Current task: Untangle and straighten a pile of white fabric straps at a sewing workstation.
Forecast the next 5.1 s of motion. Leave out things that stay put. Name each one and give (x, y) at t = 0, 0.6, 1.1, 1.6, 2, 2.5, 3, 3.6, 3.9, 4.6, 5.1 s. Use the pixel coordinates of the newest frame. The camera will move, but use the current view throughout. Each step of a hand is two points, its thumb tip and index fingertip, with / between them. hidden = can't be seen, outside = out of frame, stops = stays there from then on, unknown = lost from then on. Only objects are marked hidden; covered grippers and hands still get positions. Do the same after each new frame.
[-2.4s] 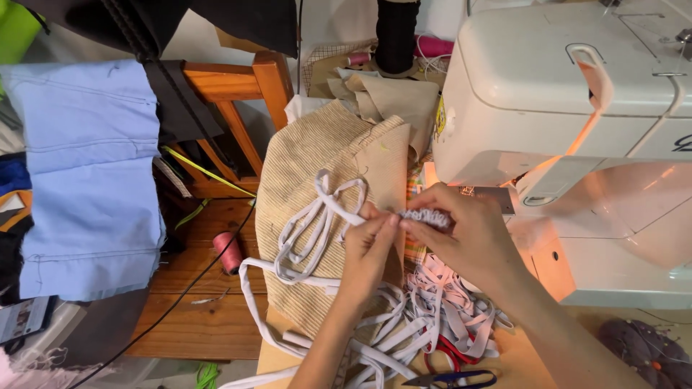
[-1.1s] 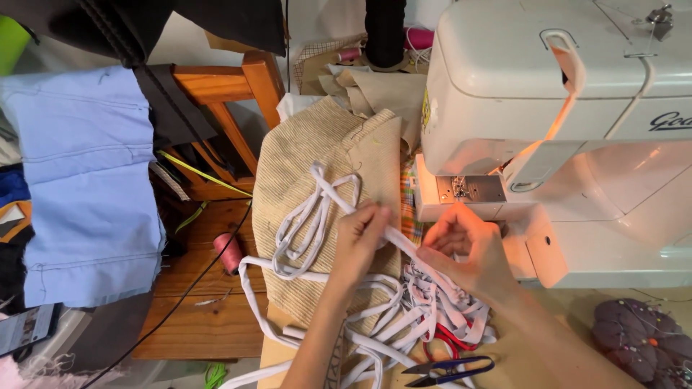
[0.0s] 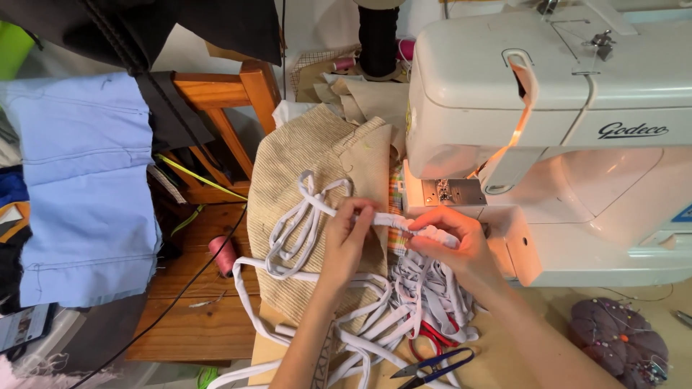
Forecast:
long white fabric strap: (383, 219) (380, 213) (355, 207) (357, 205) (359, 207) (338, 206) (368, 209) (354, 184) (361, 199) (378, 217) (351, 225)
left hand: (369, 206)/(379, 204) (371, 214)/(351, 188) (366, 209)/(369, 193) (368, 204)/(370, 205) (350, 198)/(361, 210) (296, 190)/(306, 196) (363, 201)/(371, 217) (325, 193)/(322, 204) (335, 195)/(332, 212) (372, 204)/(343, 223) (308, 209)/(321, 225)
right hand: (412, 236)/(413, 221) (406, 244)/(409, 209) (365, 217)/(368, 193) (375, 210)/(367, 205) (371, 214)/(373, 214) (375, 221)/(381, 217) (375, 221)/(381, 214) (389, 210)/(400, 205) (383, 223)/(387, 205) (376, 226)/(374, 214) (402, 222)/(404, 213)

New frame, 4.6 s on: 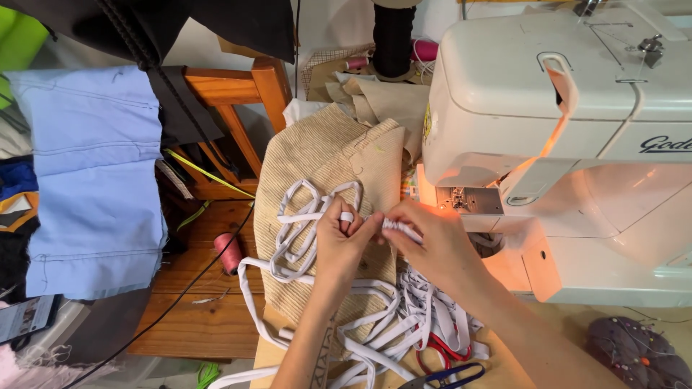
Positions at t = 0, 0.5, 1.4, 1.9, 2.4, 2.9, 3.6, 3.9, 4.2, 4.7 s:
long white fabric strap: (389, 225) (360, 230) (380, 230) (326, 217) (372, 230) (360, 224) (384, 219) (381, 217) (375, 224) (361, 230)
left hand: (383, 211)/(353, 229) (316, 212)/(328, 230) (361, 209)/(355, 227) (372, 209)/(366, 225) (365, 208)/(374, 227) (301, 198)/(312, 212) (373, 206)/(376, 235) (365, 203)/(369, 229) (346, 202)/(347, 223) (326, 204)/(335, 215)
right hand: (387, 234)/(385, 220) (414, 230)/(417, 221) (396, 251)/(398, 208) (380, 237)/(372, 210) (382, 234)/(381, 224) (407, 232)/(410, 223) (399, 226)/(401, 221) (402, 224)/(403, 217) (394, 222)/(394, 212) (400, 240)/(403, 232)

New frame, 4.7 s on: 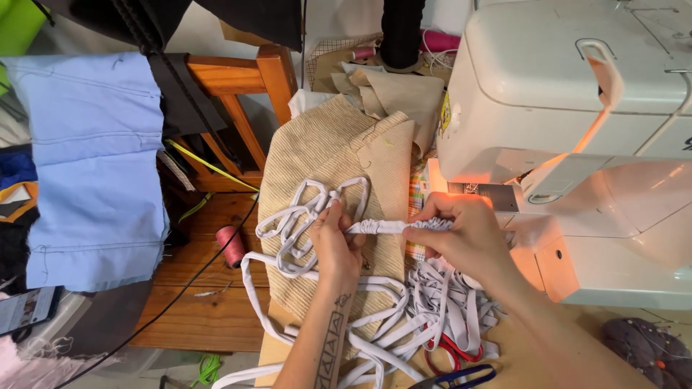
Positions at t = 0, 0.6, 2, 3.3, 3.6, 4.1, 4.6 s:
long white fabric strap: (370, 227) (372, 233) (368, 229) (394, 218) (407, 219) (391, 217) (365, 217)
left hand: (333, 199)/(342, 211) (337, 196)/(350, 217) (315, 198)/(326, 213) (368, 202)/(376, 230) (396, 207)/(396, 204) (370, 220)/(363, 223) (412, 219)/(411, 238)
right hand: (412, 238)/(414, 229) (419, 254)/(421, 243) (440, 242)/(451, 236) (455, 232)/(458, 230) (452, 239)/(457, 229) (395, 264)/(416, 215) (429, 238)/(432, 231)

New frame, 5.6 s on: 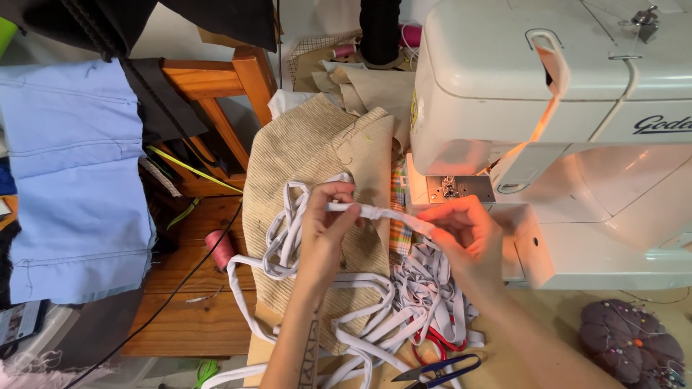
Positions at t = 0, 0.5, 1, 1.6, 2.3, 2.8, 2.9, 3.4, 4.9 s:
long white fabric strap: (370, 212) (361, 219) (358, 218) (370, 212) (373, 204) (386, 213) (376, 211) (357, 206) (359, 227)
left hand: (358, 207)/(354, 185) (392, 227)/(381, 214) (399, 215)/(389, 208) (358, 200)/(361, 206) (356, 201)/(365, 180) (375, 206)/(382, 221) (363, 201)/(369, 215) (325, 195)/(336, 210) (318, 204)/(324, 219)
right hand: (426, 227)/(431, 216) (390, 253)/(390, 233) (405, 236)/(394, 209) (402, 226)/(403, 222) (428, 208)/(432, 199) (404, 225)/(408, 211) (404, 224)/(408, 214) (412, 220)/(416, 213) (435, 222)/(438, 222)

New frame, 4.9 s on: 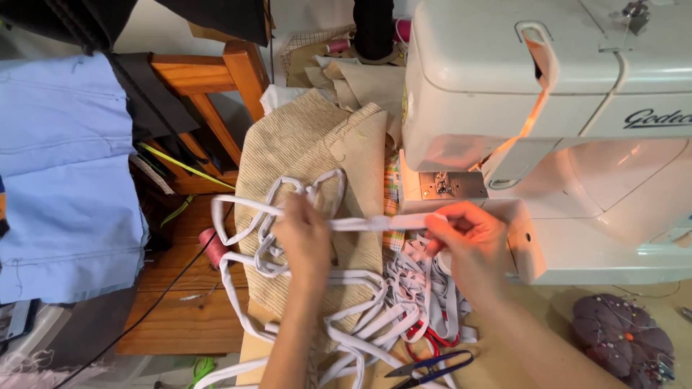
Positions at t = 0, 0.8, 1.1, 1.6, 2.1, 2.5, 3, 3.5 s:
long white fabric strap: (351, 224) (369, 227) (369, 227) (341, 213) (348, 214) (361, 207) (347, 219) (384, 215)
left hand: (311, 200)/(317, 215) (349, 194)/(352, 214) (342, 191)/(348, 215) (388, 210)/(388, 231) (390, 222)/(398, 235) (332, 198)/(346, 211) (402, 222)/(420, 219) (374, 209)/(379, 230)
right hand: (428, 219)/(431, 218) (385, 245)/(394, 218) (398, 237)/(399, 232) (386, 240)/(395, 220) (398, 230)/(398, 225) (415, 225)/(416, 217) (405, 225)/(406, 220) (402, 224)/(410, 214)

